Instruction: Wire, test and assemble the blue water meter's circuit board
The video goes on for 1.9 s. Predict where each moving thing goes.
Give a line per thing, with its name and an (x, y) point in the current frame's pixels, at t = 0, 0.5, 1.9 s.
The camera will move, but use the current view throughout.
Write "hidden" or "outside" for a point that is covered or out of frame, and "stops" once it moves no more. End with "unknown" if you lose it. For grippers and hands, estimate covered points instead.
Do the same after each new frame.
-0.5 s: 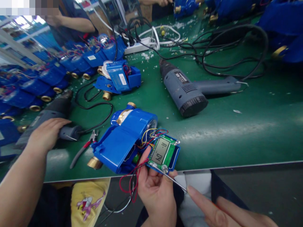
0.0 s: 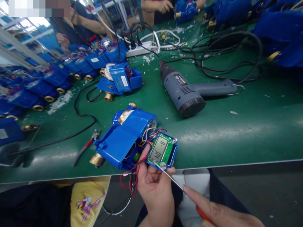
green circuit board with LCD in blue tray: (162, 150) (162, 152) (158, 155)
orange-handled screwdriver: hidden (244, 136) (253, 129)

